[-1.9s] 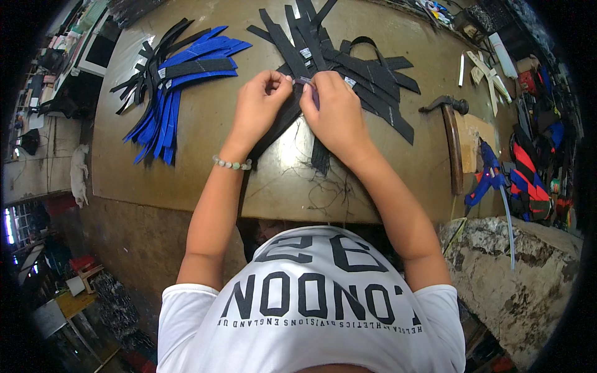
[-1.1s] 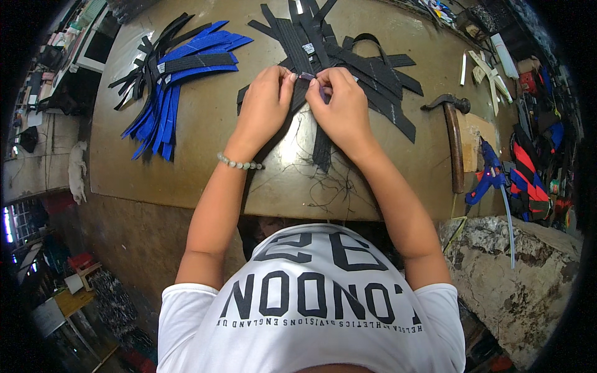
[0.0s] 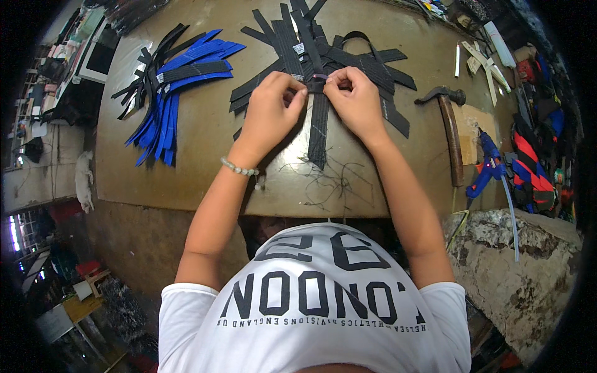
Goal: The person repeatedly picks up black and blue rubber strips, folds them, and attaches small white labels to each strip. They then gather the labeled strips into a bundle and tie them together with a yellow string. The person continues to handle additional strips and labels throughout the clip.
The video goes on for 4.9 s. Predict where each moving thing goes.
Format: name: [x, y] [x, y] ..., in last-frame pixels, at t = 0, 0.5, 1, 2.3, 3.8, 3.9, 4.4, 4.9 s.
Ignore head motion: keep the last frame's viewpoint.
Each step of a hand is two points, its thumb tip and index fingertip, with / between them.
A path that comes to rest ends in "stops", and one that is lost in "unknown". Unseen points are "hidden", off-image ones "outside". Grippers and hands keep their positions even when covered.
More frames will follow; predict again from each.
purple seam ripper: [323, 77] [317, 82] [329, 68] [356, 77] [333, 66] [334, 64] [333, 67] [309, 82]
black Y-shaped strap with white label: [308, 83] [306, 87] [305, 84] [168, 70] stops
left hand: [304, 94]/[300, 86] [299, 83]/[292, 79] [313, 115]/[297, 132] [297, 101]/[299, 88] [288, 152]/[285, 148] [311, 114]/[306, 93] [304, 83]/[294, 74] [288, 77]/[283, 85]
right hand: [326, 83]/[331, 85] [321, 86]/[328, 86] [328, 72]/[331, 78] [361, 58]/[356, 61] [335, 67]/[332, 72] [338, 64]/[334, 70] [339, 64]/[333, 65] [313, 86]/[318, 83]

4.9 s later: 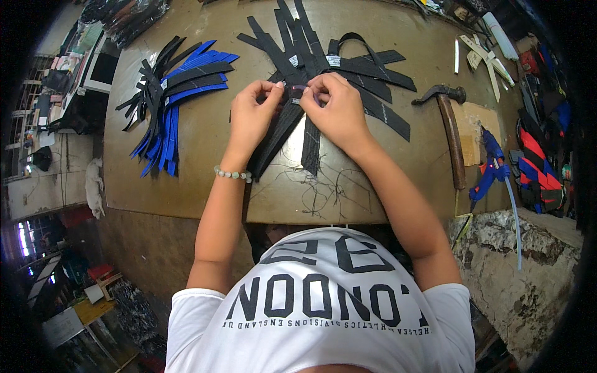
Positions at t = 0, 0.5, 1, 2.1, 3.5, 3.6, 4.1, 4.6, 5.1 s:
purple seam ripper: [303, 89] [297, 91] [331, 81] [306, 94] [454, 75] [453, 77] [319, 55] [313, 69] [298, 92]
black Y-shaped strap with white label: [296, 99] [290, 98] [301, 96] [300, 92] [166, 87] stops
black Y-shaped strap with white label: hidden hidden hidden hidden [283, 85] [283, 85] [299, 95] [301, 98] [296, 98]
left hand: [282, 84]/[279, 93] [282, 85]/[278, 93] [318, 135]/[300, 125] [297, 106]/[288, 100] [223, 67]/[220, 62] [290, 60]/[284, 53] [275, 112]/[274, 98] [293, 82]/[286, 81] [277, 84]/[276, 87]
right hand: [306, 92]/[313, 89] [299, 97]/[308, 94] [332, 63]/[327, 69] [311, 99]/[318, 97] [455, 82]/[460, 81] [455, 82]/[458, 82] [325, 53]/[326, 64] [313, 77]/[318, 86] [301, 93]/[310, 98]

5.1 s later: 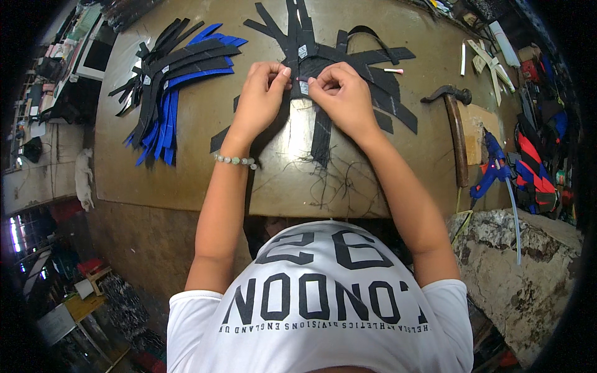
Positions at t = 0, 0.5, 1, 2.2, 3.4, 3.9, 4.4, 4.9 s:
purple seam ripper: [308, 81] [327, 66] [348, 61] [335, 63] [324, 69] [359, 59] [369, 54] [333, 65]
black Y-shaped strap with white label: [304, 88] [307, 86] [305, 73] [301, 80] [298, 79] [172, 29] [156, 59] [156, 59]
black Y-shaped strap with white label: hidden hidden hidden hidden hidden [303, 55] [305, 54] [298, 95]
left hand: [286, 71]/[284, 75] [310, 157]/[309, 141] [298, 83]/[292, 77] [328, 170]/[322, 168] [320, 157]/[313, 142] [149, 46]/[156, 40] [302, 62]/[299, 41] [305, 99]/[302, 82]
right hand: [310, 83]/[320, 88] [326, 66]/[327, 72] [358, 56]/[347, 59] [339, 61]/[335, 69] [326, 71]/[327, 76] [361, 53]/[356, 62] [373, 48]/[365, 54] [334, 66]/[336, 75]

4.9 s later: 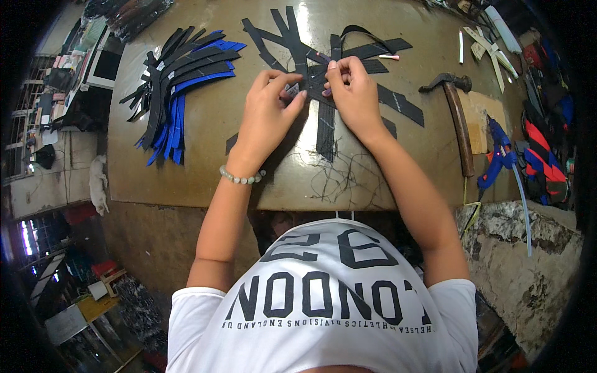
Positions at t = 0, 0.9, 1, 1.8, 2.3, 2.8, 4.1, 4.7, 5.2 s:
purple seam ripper: [328, 62] [314, 77] [314, 77] [325, 69] [326, 76] [318, 92] [304, 81] [365, 46] [358, 59]
black Y-shaped strap with white label: [293, 91] [306, 86] [306, 86] [298, 91] [316, 82] [314, 87] [300, 88] [189, 40] [187, 92]
left hand: [303, 96]/[299, 80] [296, 79]/[292, 81] [297, 79]/[292, 82] [317, 133]/[309, 123] [309, 87]/[304, 83] [304, 89]/[297, 88] [290, 83]/[286, 85] [190, 66]/[182, 57] [334, 75]/[331, 61]
right hand: [329, 62]/[333, 71] [317, 83]/[326, 87] [316, 85]/[325, 89] [322, 70]/[327, 76] [325, 79]/[329, 82] [322, 97]/[331, 96] [307, 85]/[316, 90] [366, 42]/[357, 51] [357, 54]/[356, 63]

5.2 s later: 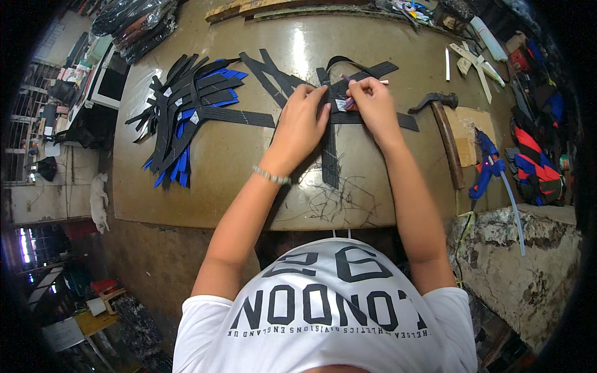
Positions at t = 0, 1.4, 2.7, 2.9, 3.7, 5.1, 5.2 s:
purple seam ripper: [351, 86] [345, 92] [442, 104] [363, 81] [318, 98] [340, 92] [339, 92]
black Y-shaped strap with white label: [338, 104] [327, 101] [315, 83] [314, 96] [312, 98] [317, 99] [317, 99]
left hand: [328, 102]/[325, 89] [323, 113]/[323, 100] [304, 94]/[297, 86] [309, 101]/[308, 100] [302, 98]/[297, 98] [315, 99]/[311, 88] [318, 101]/[313, 91]
right hand: [349, 81]/[349, 90] [345, 85]/[343, 92] [441, 103]/[442, 108] [370, 85]/[369, 90] [316, 103]/[325, 105] [342, 91]/[344, 94] [342, 92]/[344, 94]

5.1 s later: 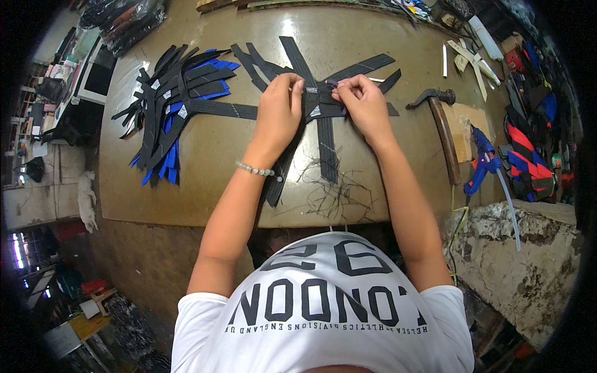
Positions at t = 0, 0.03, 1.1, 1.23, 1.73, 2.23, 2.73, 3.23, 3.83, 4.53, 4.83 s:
purple seam ripper: [336, 85] [335, 85] [330, 94] [328, 93] [322, 92] [315, 94] [328, 81] [317, 92] stops
left hand: [311, 92]/[306, 80] [314, 94]/[309, 83] [312, 91]/[304, 91] [312, 92]/[305, 91] [300, 85]/[296, 88] [300, 86]/[298, 92] [275, 87]/[271, 74] [299, 94]/[293, 93] [296, 94]/[291, 93] [297, 101]/[288, 99] [230, 75]/[233, 81]
right hand: [339, 84]/[340, 86] [339, 84]/[340, 87] [328, 98]/[337, 102] [328, 98]/[337, 103] [327, 91]/[332, 92] [317, 96]/[323, 99] [326, 84]/[332, 87] [318, 95]/[323, 94] stops

